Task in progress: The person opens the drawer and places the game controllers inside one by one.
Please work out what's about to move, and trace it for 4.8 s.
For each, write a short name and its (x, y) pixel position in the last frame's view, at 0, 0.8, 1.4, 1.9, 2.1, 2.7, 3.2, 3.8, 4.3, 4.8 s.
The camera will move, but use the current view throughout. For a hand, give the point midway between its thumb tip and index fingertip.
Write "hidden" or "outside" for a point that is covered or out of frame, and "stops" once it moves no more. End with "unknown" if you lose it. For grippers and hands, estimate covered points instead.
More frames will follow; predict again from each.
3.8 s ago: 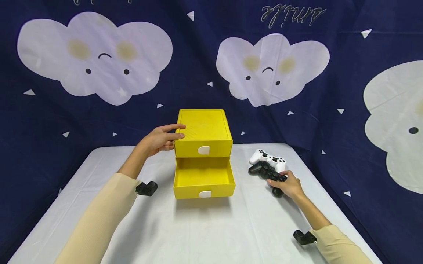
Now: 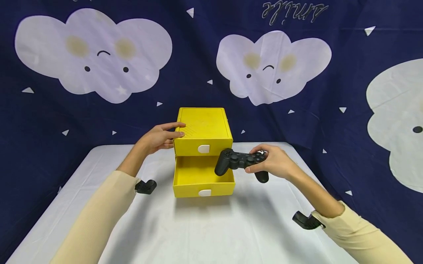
black game controller: (241, 161) (223, 163) (213, 165) (210, 165) (209, 165) (208, 167) (207, 168) (205, 168) stops
right hand: (249, 163) (231, 165) (220, 167) (216, 166) (216, 166) (213, 169) (212, 170) stops

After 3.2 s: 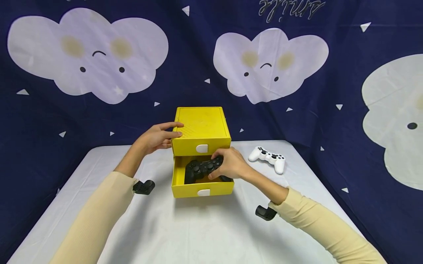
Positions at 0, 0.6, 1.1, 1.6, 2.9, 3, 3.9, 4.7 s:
right hand: (211, 170) (209, 169) (208, 170) (209, 171) (210, 173) (210, 173) (212, 170) (228, 170)

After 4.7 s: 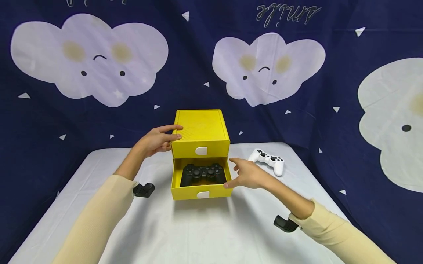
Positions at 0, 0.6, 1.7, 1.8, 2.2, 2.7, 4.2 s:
yellow plastic drawer with white handle: (202, 191) (202, 191) (202, 189) (202, 189) (201, 186) (201, 180) (200, 172)
right hand: (227, 172) (228, 176) (227, 173) (227, 172) (226, 168) (225, 165) (222, 160)

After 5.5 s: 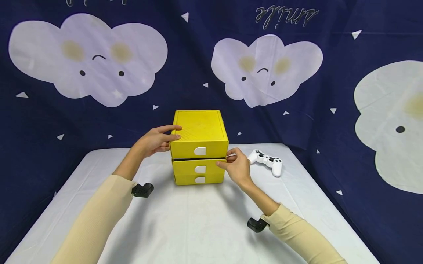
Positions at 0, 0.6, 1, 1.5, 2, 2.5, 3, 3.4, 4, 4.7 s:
yellow plastic drawer with white handle: (200, 180) (200, 180) (200, 180) (200, 180) (200, 180) (200, 180) (199, 179) (199, 178) (198, 182) (199, 191)
right hand: (222, 160) (222, 158) (222, 158) (224, 163) (213, 173) (208, 178) (205, 180) (204, 179) (204, 183) (205, 193)

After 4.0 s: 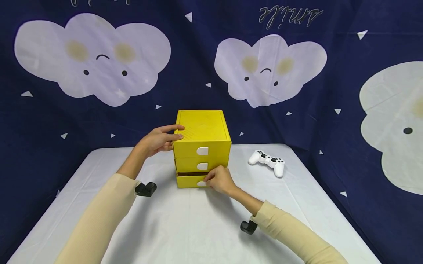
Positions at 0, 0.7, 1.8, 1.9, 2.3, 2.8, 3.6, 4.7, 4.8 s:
yellow plastic drawer with white handle: (200, 182) (201, 191) (201, 202) stops
right hand: (206, 183) (207, 193) (209, 206) (209, 206) (208, 208) (207, 195) (226, 170) (268, 146) (271, 145)

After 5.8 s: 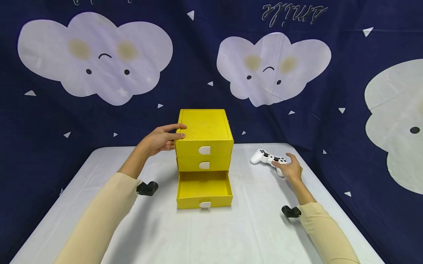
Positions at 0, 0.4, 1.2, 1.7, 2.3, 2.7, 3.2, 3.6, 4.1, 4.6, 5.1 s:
white game controller: (270, 159) (270, 159) (270, 159) (269, 159) (268, 158) (267, 159) (268, 158) (268, 156) (268, 152) (265, 155) (255, 162)
right hand: (282, 158) (280, 160) (278, 160) (277, 161) (275, 161) (274, 162) (274, 162) (275, 158) (274, 155) (271, 156) (262, 164)

